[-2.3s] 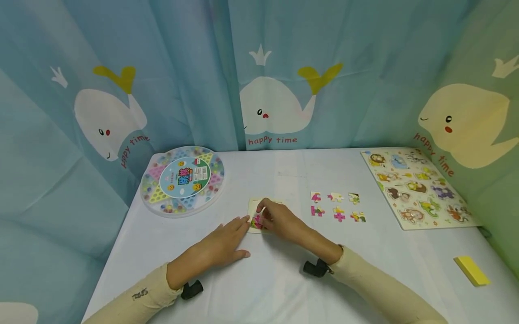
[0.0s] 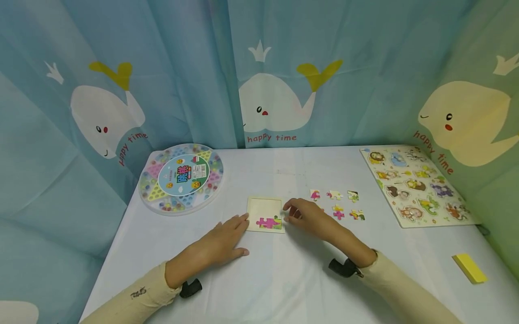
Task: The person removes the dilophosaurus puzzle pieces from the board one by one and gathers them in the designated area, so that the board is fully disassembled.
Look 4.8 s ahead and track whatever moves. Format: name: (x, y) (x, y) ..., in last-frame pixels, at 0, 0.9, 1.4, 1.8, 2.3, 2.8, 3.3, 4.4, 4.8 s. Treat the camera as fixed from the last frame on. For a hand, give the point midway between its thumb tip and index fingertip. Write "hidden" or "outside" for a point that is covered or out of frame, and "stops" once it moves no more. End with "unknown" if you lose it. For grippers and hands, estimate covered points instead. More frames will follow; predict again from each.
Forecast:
mostly pink jigsaw piece: (267, 223) (265, 222) (272, 217) (312, 209) (339, 229) (340, 228) hidden (340, 229) (340, 229)
right hand: (295, 216) (277, 223) (286, 216) (325, 210) (352, 225) (352, 227) (333, 219) (286, 219) (286, 223)

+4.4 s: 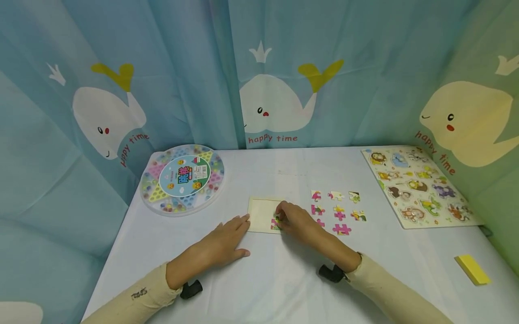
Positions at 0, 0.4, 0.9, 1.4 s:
green and pink corner jigsaw piece: (277, 223) (277, 223) (276, 221) (329, 211)
right hand: (287, 220) (287, 224) (288, 219) (338, 211)

